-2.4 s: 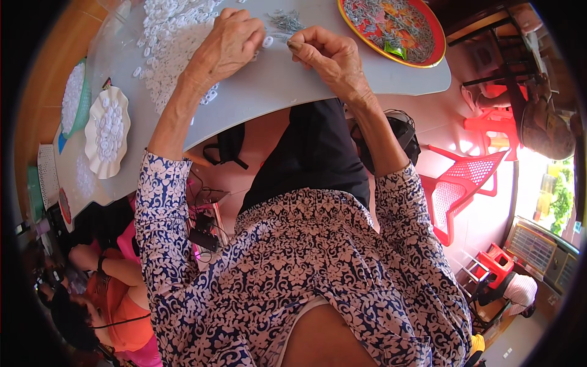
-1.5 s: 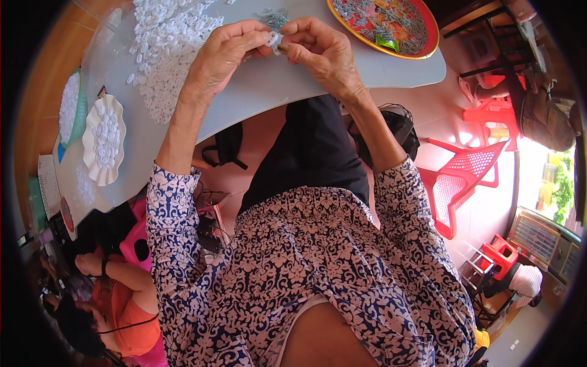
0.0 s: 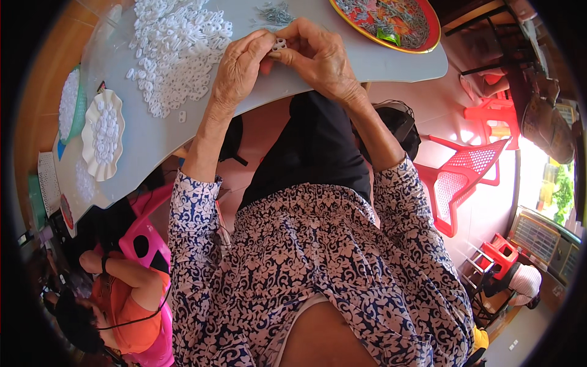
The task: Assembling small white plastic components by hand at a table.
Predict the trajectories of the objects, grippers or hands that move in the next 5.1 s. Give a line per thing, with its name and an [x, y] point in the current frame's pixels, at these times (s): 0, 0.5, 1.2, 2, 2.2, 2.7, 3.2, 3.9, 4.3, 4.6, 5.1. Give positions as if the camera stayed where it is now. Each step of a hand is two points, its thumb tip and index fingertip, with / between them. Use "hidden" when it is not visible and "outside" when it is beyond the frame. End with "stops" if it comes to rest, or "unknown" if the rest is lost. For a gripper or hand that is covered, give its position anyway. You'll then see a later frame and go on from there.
small white plastic base plate: hidden hidden hidden hidden hidden [232, 53] [232, 53] [228, 73] [228, 66] [228, 61] hidden
left hand: [269, 35]/[273, 47] [271, 36]/[275, 49] [275, 36]/[280, 50] [264, 57]/[269, 67] [264, 61]/[268, 71] [274, 61]/[276, 68] [296, 88]/[291, 83] [294, 120]/[288, 119] [225, 61]/[238, 80] [236, 59]/[246, 67] [249, 66]/[255, 71]
right hand: [272, 54]/[284, 44] [275, 52]/[287, 45] [288, 40]/[286, 42] outside outside [263, 19]/[261, 17] [257, 46]/[252, 44] [248, 66]/[245, 65] [249, 62]/[248, 57] [257, 59]/[253, 53] [260, 62]/[260, 59]

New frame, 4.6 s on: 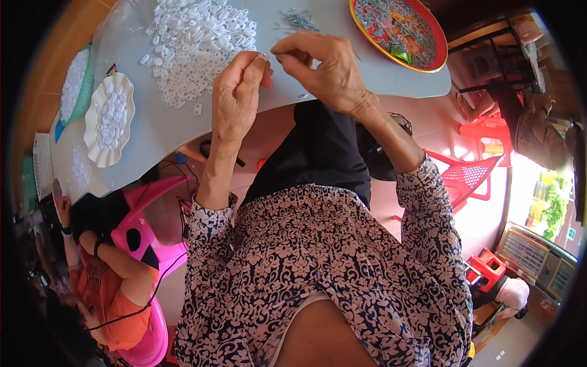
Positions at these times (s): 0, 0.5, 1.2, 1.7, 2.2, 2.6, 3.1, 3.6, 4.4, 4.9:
small white plastic base plate: [263, 57] hidden hidden hidden [292, 62] [299, 57] [301, 59] [300, 61] stops
left hand: [262, 57]/[268, 67] [272, 66]/[276, 71] [274, 72]/[276, 77] [270, 71]/[273, 74] [283, 60]/[287, 63] [290, 58]/[292, 61] [293, 58]/[295, 63] [294, 60]/[295, 64] stops
right hand: [283, 60]/[279, 53] [283, 63]/[283, 61] [281, 35]/[276, 31] [286, 43]/[282, 43] [302, 51]/[295, 41] [303, 47]/[299, 39] [304, 49]/[299, 38] [301, 54]/[297, 42] [301, 49]/[298, 54] [297, 52]/[302, 57]

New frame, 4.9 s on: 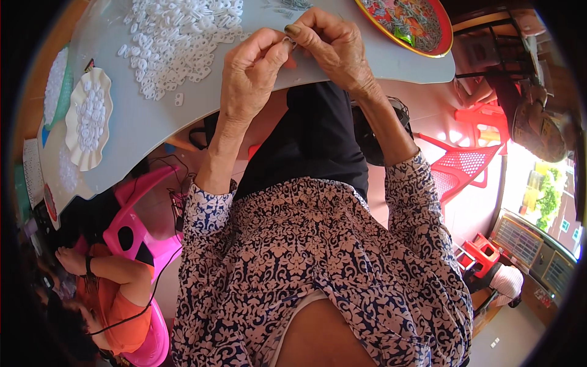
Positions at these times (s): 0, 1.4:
small white plastic base plate: [289, 42] [293, 30]
left hand: [289, 43]/[291, 46] [220, 11]/[232, 1]
right hand: [290, 31]/[294, 37] [299, 21]/[292, 25]

